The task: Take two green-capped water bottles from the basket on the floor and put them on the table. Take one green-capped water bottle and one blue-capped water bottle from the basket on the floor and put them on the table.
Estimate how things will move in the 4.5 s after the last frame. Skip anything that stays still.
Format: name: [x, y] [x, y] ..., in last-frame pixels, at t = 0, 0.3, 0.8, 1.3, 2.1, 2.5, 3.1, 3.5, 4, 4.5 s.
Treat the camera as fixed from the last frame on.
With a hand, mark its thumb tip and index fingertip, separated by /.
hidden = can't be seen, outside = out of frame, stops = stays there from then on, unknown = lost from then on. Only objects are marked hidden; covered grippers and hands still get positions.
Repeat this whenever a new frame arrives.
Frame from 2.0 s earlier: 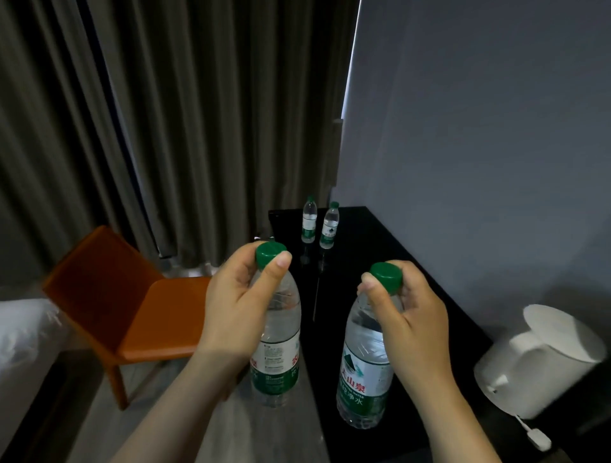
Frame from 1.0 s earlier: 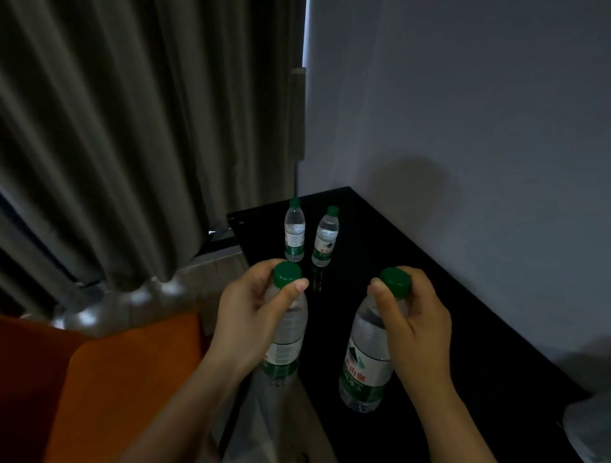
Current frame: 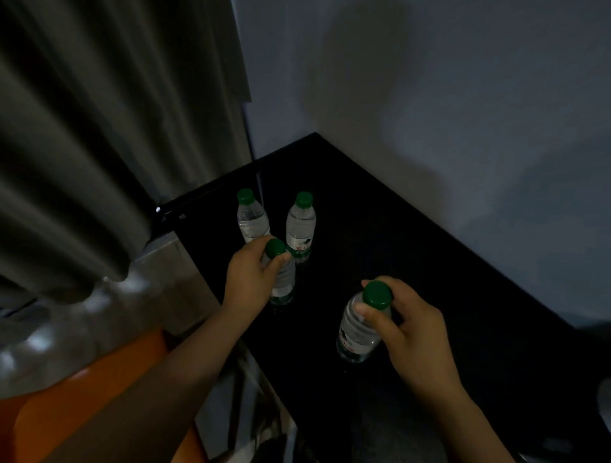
green-capped water bottle: [280, 275] [280, 261] [282, 258] [283, 257] [282, 257] [277, 263] [277, 263] [277, 263] hidden hidden
green-capped water bottle: [362, 324] [344, 303] [335, 269] [330, 258] [331, 263] [331, 263] [331, 263] [331, 263] hidden hidden
left hand: [285, 253]/[280, 253] [286, 240]/[282, 238] [289, 238]/[282, 237] [288, 237]/[282, 234] [286, 238]/[278, 238] [289, 238]/[285, 224] [343, 313]/[344, 293] outside unknown
right hand: [359, 303]/[362, 292] [346, 284]/[347, 268] [334, 247]/[340, 238] [328, 237]/[337, 229] [338, 267]/[354, 245] [349, 292]/[360, 271] [386, 368]/[397, 354] outside unknown

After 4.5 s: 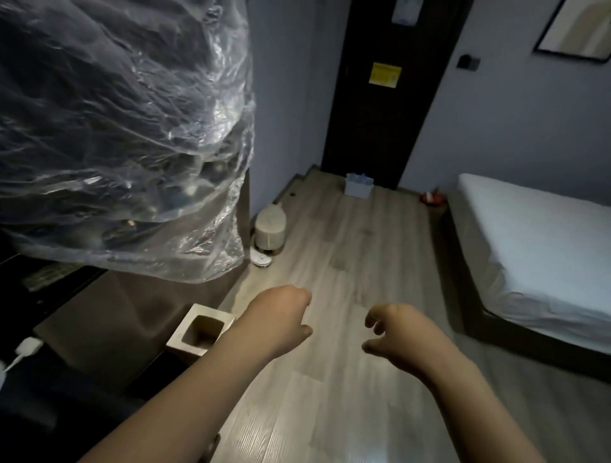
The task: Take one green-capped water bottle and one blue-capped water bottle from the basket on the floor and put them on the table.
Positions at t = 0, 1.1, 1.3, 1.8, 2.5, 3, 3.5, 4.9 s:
left hand: [311, 319]/[306, 298] [342, 202]/[337, 195] [353, 189]/[348, 184] [346, 155]/[343, 152] [350, 129]/[347, 128] [355, 122]/[353, 122] [354, 113]/[353, 113] [360, 115]/[360, 116]
right hand: [363, 341]/[365, 320] [375, 215]/[376, 208] [381, 202]/[381, 196] [369, 164]/[370, 162] [367, 141]/[369, 139] [370, 131]/[371, 130] [365, 121]/[367, 121] [370, 119]/[371, 119]

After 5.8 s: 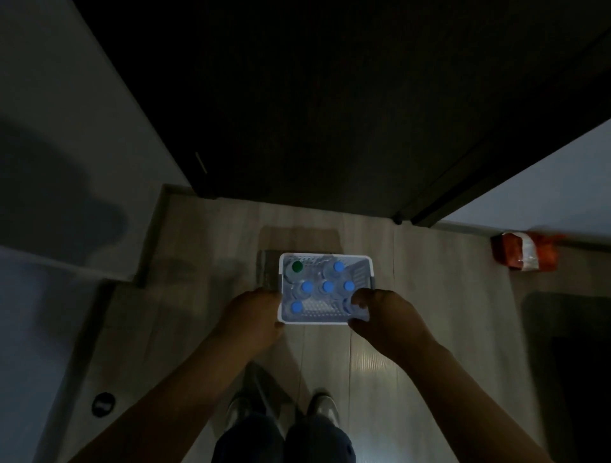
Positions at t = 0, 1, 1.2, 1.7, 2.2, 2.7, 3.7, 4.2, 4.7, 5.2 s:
green-capped water bottle: [297, 273] [297, 273] [297, 270] [295, 269] [291, 268] [219, 278] hidden hidden hidden hidden
blue-capped water bottle: [333, 270] [333, 270] [331, 269] [334, 267] [350, 268] [365, 274] hidden hidden hidden hidden
left hand: [290, 316]/[286, 297] [296, 271]/[293, 256] [300, 273]/[297, 260] [298, 271]/[297, 262] [297, 269]/[296, 252] [213, 270]/[208, 214] unknown
right hand: [346, 318]/[352, 298] [330, 271]/[334, 260] [332, 270]/[335, 260] [336, 267]/[340, 258] [355, 266]/[357, 254] [388, 267]/[393, 210] unknown

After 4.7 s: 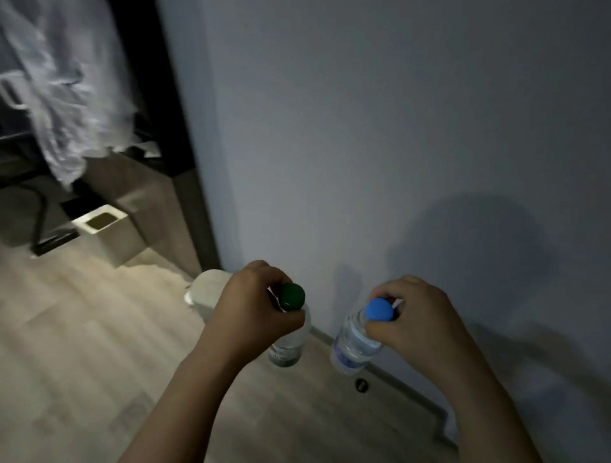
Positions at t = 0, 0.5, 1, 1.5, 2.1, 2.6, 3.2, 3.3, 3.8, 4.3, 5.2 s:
green-capped water bottle: [289, 329] [15, 384] outside outside outside outside outside outside outside outside outside
blue-capped water bottle: [360, 337] [99, 356] outside outside outside outside outside outside outside outside outside
left hand: [301, 313]/[294, 296] [34, 353]/[22, 335] outside outside outside outside outside outside outside outside outside
right hand: [371, 327]/[370, 318] [93, 340]/[94, 322] outside outside outside outside outside outside outside outside outside

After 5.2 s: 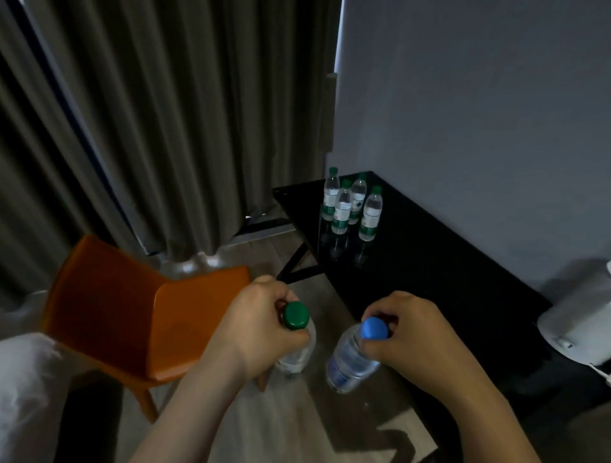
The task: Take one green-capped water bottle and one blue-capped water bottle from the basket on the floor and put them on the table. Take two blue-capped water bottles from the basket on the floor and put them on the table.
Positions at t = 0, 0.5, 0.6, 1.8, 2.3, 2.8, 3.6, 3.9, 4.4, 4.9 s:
green-capped water bottle: [296, 342] [302, 273] [308, 259] [357, 216] stops
blue-capped water bottle: [354, 356] [341, 278] [346, 260] [384, 216] [386, 217] [386, 212] [386, 219] [387, 224] stops
left hand: [303, 332]/[301, 314] [310, 249]/[310, 238] [317, 235]/[316, 225] [361, 203]/[361, 196] [361, 202]/[361, 198] [361, 200]/[360, 197] [363, 201]/[360, 197] [363, 200]/[362, 197] [377, 201]/[381, 196] [372, 218]/[376, 216]
right hand: [362, 345]/[362, 332] [341, 254]/[344, 246] [347, 240]/[349, 231] [388, 210]/[390, 203] [388, 211]/[391, 204] [388, 208]/[391, 199] [391, 210]/[393, 206] [395, 227]/[399, 219] [394, 240]/[400, 234] [398, 237]/[403, 240]

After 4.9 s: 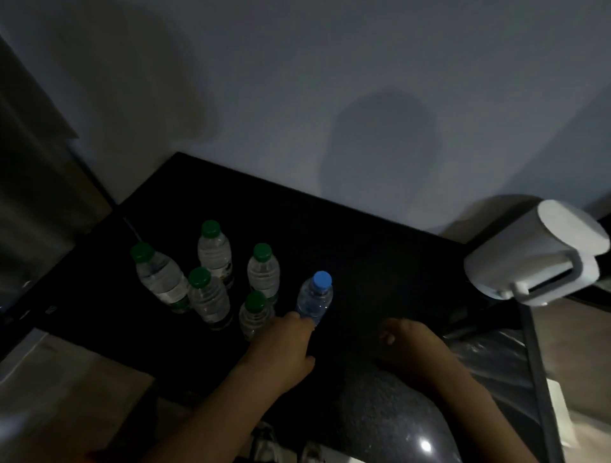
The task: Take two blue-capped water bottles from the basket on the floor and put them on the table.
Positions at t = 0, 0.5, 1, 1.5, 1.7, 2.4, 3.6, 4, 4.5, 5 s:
left hand: [319, 350]/[314, 331] [444, 392]/[443, 371] outside outside outside outside outside outside outside outside
right hand: [373, 348]/[376, 339] [513, 441]/[513, 411] outside outside outside outside outside unknown

